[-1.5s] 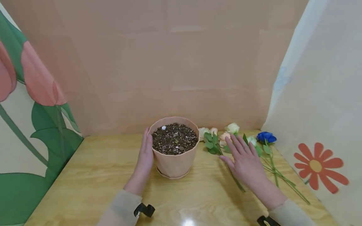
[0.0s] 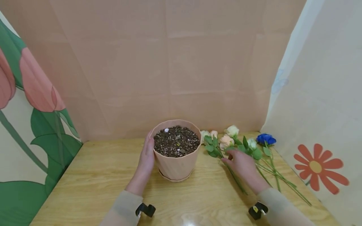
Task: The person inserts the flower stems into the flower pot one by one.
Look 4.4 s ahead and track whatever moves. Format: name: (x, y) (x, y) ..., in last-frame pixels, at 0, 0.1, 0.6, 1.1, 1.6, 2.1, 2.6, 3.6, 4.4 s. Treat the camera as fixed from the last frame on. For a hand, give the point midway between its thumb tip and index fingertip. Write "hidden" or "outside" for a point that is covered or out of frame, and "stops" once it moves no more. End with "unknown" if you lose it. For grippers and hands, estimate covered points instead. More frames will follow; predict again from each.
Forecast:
large cream rose: (217, 152) (217, 152) (217, 152) (217, 151) (218, 148) (220, 143) (222, 132) (220, 109) (197, 92)
right hand: (230, 157) (230, 158) (228, 161) (229, 161) (229, 156) (230, 152) (229, 141) (224, 116) (202, 100)

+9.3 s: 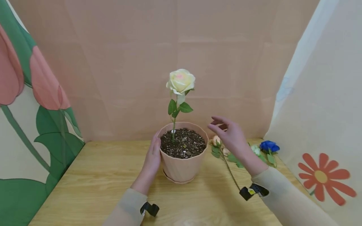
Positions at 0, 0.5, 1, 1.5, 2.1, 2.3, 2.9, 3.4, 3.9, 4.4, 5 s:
small peach rosebud with dark stem: (223, 157) (223, 157) (223, 157) (223, 157) (223, 157) (223, 157) (225, 159) (226, 160) (226, 158) (230, 145) (233, 124)
right hand: (216, 121) (233, 134) (235, 147) (236, 155) (234, 160) (234, 161) (232, 162) (233, 163) (234, 161) (236, 149) (236, 129)

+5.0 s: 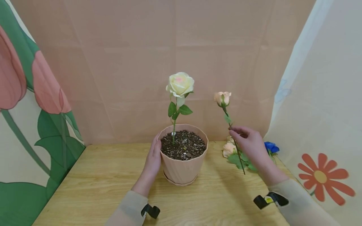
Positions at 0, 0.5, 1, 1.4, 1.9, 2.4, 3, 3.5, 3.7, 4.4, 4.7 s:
small peach rosebud with dark stem: (230, 124) (223, 111) (216, 99) (207, 99) (196, 103) (194, 102) (188, 105) (185, 107) stops
right hand: (235, 131) (228, 118) (220, 107) (210, 106) (199, 109) (196, 109) (191, 113) (189, 116) (189, 118) (189, 121) (190, 123)

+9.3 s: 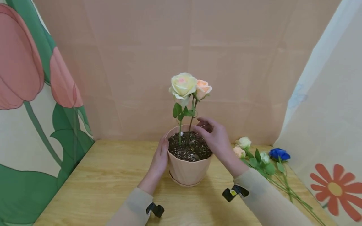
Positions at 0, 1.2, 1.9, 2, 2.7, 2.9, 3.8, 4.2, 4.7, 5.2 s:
ruffled peach rose with green stem: (262, 171) (262, 171) (262, 171) (262, 171) (262, 171) (262, 171) (262, 171) (261, 173) (262, 167) (261, 150)
right hand: (202, 124) (260, 142) (275, 160) (277, 163) (276, 175) (276, 177) (277, 179) (278, 180) (278, 174) (275, 159)

